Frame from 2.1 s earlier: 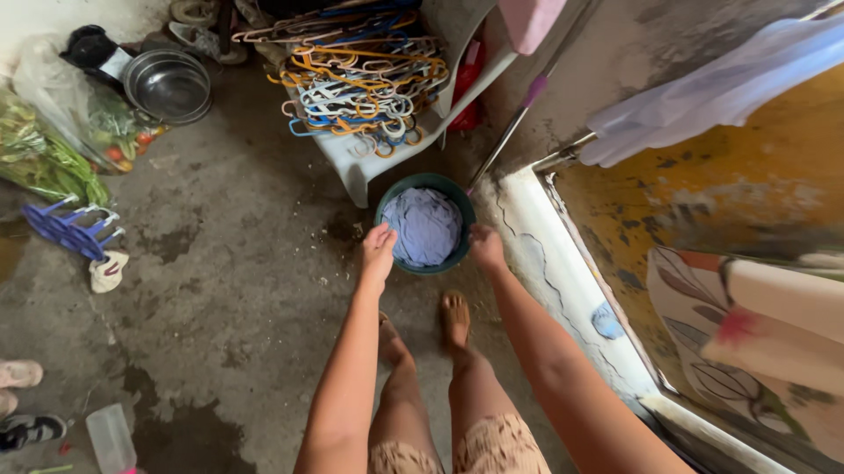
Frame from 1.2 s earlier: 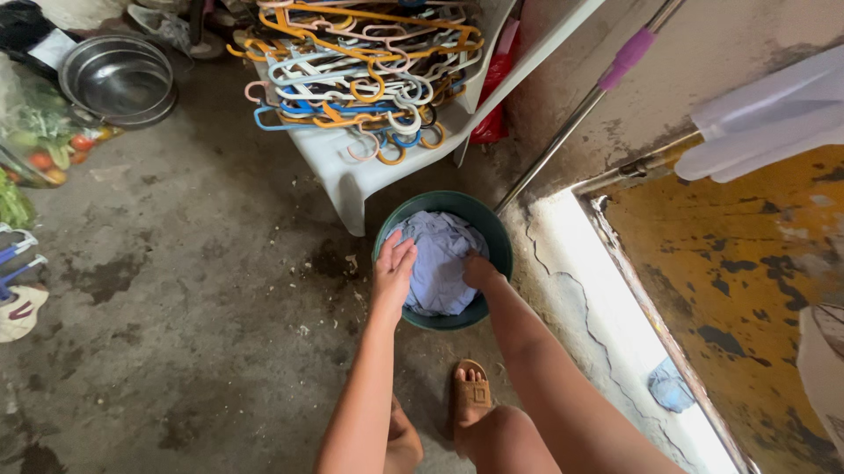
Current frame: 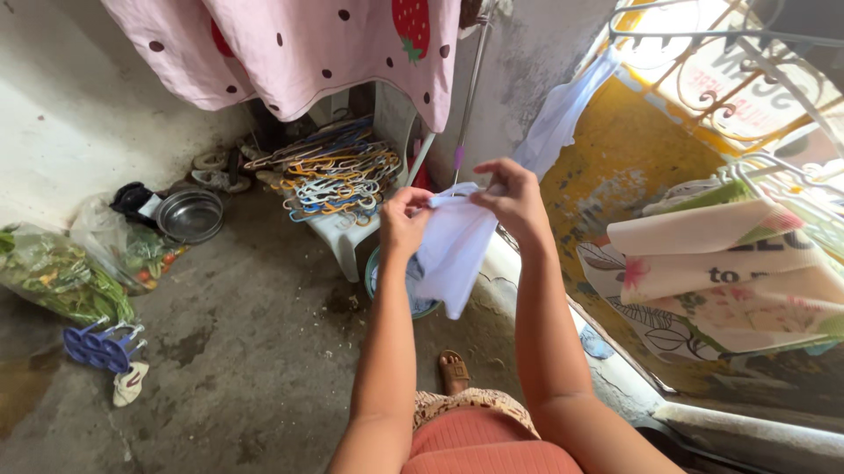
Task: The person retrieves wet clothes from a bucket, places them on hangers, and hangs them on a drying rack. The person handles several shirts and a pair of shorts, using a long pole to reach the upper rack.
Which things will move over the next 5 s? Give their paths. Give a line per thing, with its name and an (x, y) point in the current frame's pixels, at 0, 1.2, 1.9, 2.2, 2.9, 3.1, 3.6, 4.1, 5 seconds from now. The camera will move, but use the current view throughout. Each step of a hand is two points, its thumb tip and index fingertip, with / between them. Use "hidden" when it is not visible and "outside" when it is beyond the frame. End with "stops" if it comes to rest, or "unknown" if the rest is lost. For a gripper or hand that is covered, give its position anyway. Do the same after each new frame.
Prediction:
small pale blue tank top: (452, 246) (441, 227) (410, 255) (428, 232) (470, 222) (461, 221) (539, 210) (571, 162) (562, 145)
left hand: (430, 207)/(431, 197) (417, 187)/(408, 182) (385, 190)/(357, 149) (388, 184)/(362, 152) (423, 165)/(411, 152) (437, 155)/(428, 146) (532, 144)/(529, 130) (621, 97)/(616, 99) (604, 69)/(605, 72)
right hand: (471, 202)/(475, 174) (460, 222)/(462, 198) (474, 230)/(482, 225) (494, 196)/(482, 199) (539, 172)/(532, 173) (554, 173)/(562, 175) (615, 143)/(612, 119) (639, 112)/(651, 81) (618, 94)/(635, 54)

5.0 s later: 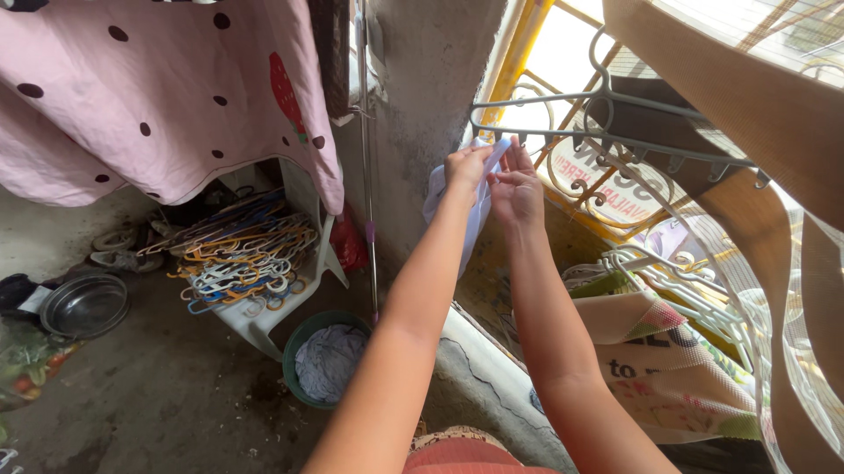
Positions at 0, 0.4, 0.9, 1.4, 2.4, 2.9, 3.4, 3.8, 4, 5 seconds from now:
small pale blue tank top: (475, 211) (475, 209) (472, 205) (449, 229) stops
light blue printed T-shirt: hidden hidden hidden hidden hidden (347, 372) (296, 364) (270, 324) (298, 329) (300, 321)
left hand: (490, 147)/(492, 149) (492, 162)/(493, 163) (468, 229)/(467, 219) (390, 287)/(379, 278) (293, 370)/(288, 364) (295, 372)/(290, 364) (308, 383)/(270, 369) (308, 331)/(284, 320) (309, 308)/(305, 293) (219, 347)/(214, 340)
right hand: (500, 176)/(512, 136) (506, 157)/(503, 145) (498, 204)/(504, 194) (483, 262)/(487, 257) (359, 370)/(361, 356) (344, 395)/(350, 395) (329, 346)/(313, 339) (267, 294)/(263, 281) (271, 267)/(268, 244) (412, 155)/(421, 144)

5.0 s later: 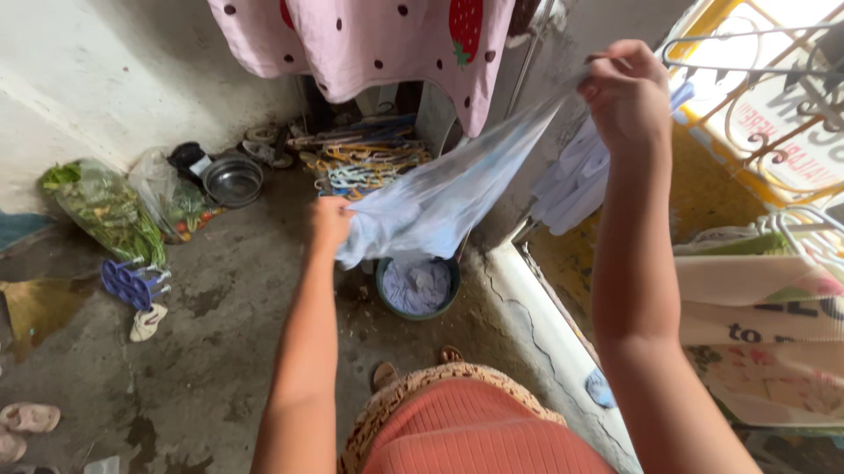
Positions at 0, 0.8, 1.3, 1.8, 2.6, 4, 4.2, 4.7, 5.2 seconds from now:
light blue printed T-shirt: (435, 200) (421, 180) (435, 217) (400, 236) (429, 194) (416, 225) (416, 215) (462, 161) (394, 233)
left hand: (352, 210)/(350, 203) (442, 192)/(414, 189) (391, 163)/(394, 168) (378, 161)/(378, 164) (312, 196)/(311, 191) (328, 198)/(323, 195) (386, 167)/(393, 141) (330, 244)/(366, 244) (401, 221)/(407, 208)
right hand: (604, 63)/(619, 53) (442, 76)/(449, 68) (505, 71)/(513, 44) (430, 155)/(434, 153) (539, 81)/(531, 84) (505, 150)/(494, 135) (444, 178)/(440, 154) (632, 50)/(617, 29) (431, 200)/(402, 146)

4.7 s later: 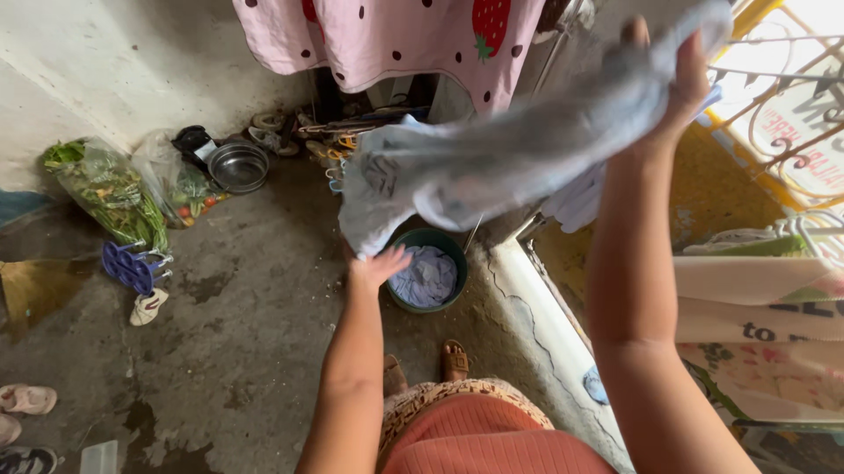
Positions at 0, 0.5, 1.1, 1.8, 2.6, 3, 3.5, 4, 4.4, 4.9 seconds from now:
light blue printed T-shirt: (488, 158) (415, 228) (362, 197) (373, 195) (353, 228) (346, 196) (347, 175) (340, 187) (337, 185) (341, 193)
white plastic hanger: hidden hidden hidden hidden hidden hidden (380, 188) (381, 183) (400, 176) (399, 131)
left hand: (343, 236)/(379, 238) (423, 216)/(429, 203) (309, 161)/(319, 146) (357, 141)/(355, 145) (298, 213)/(306, 193) (332, 210)/(338, 179) (340, 195)/(342, 167) (331, 201)/(330, 168) (323, 191)/(325, 154) (313, 169)/(321, 129)
right hand: (682, 53)/(666, 31) (456, 196)/(430, 141) (414, 166)/(406, 161) (377, 160)/(382, 148) (388, 216)/(393, 228) (418, 195)/(412, 194) (412, 183)/(409, 181) (413, 164)/(411, 165) (414, 177)/(412, 176) (442, 121)/(449, 120)

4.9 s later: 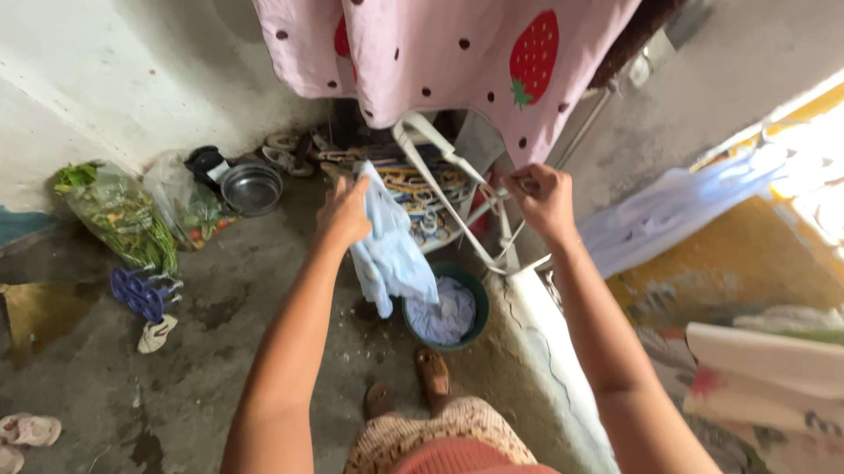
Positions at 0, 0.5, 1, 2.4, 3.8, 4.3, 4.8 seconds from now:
light blue printed T-shirt: (389, 248) (376, 230) (404, 251) (429, 216) (485, 230) (514, 208) (532, 220)
white plastic hanger: (458, 188) (442, 221) (476, 182) (469, 142) (530, 125) (572, 120) (575, 117)
left hand: (360, 223)/(368, 180) (430, 198)/(432, 159) (420, 177)/(407, 170) (403, 153)/(398, 137) (411, 129)/(415, 112) (396, 148)/(394, 94) (472, 121)/(480, 106)
right hand: (507, 179)/(514, 177) (428, 183)/(433, 169) (491, 175)/(526, 153) (542, 176)/(542, 168) (603, 156)/(616, 148) (656, 155)/(675, 144) (653, 152)/(668, 136)

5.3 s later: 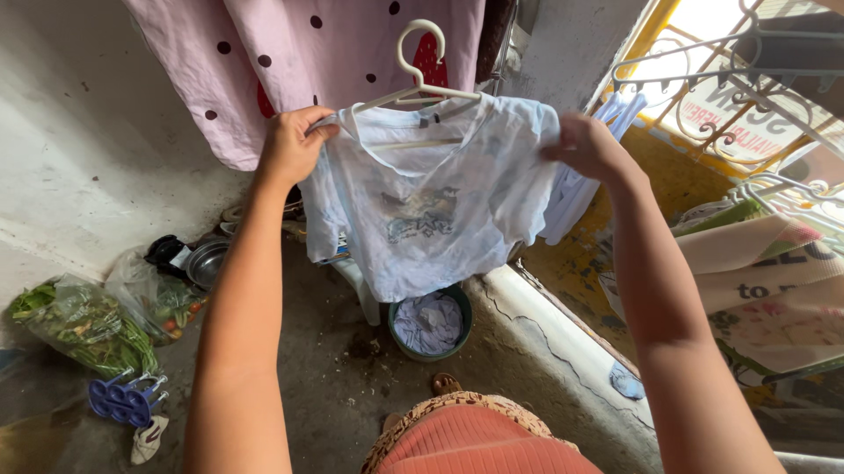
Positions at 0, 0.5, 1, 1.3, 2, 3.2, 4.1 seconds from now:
light blue printed T-shirt: (425, 200) (417, 203) (427, 210) (423, 234) (409, 213) (430, 151) (420, 109)
white plastic hanger: (418, 96) (419, 109) (426, 152) (427, 160) (416, 156) (438, 23) outside
metal pole with purple grip: (478, 117) (478, 117) (478, 117) (478, 117) (478, 117) (511, 161) (477, 170)
left hand: (338, 128)/(340, 118) (336, 132)/(337, 124) (346, 176)/(355, 172) (353, 184)/(345, 161) (351, 182)/(345, 178) (365, 77)/(356, 80) outside
right hand: (549, 154)/(546, 132) (515, 138)/(517, 98) (497, 163)/(496, 154) (498, 170)/(499, 158) (490, 146)/(501, 140) (494, 162)/(484, 155) (461, 149)/(447, 145)

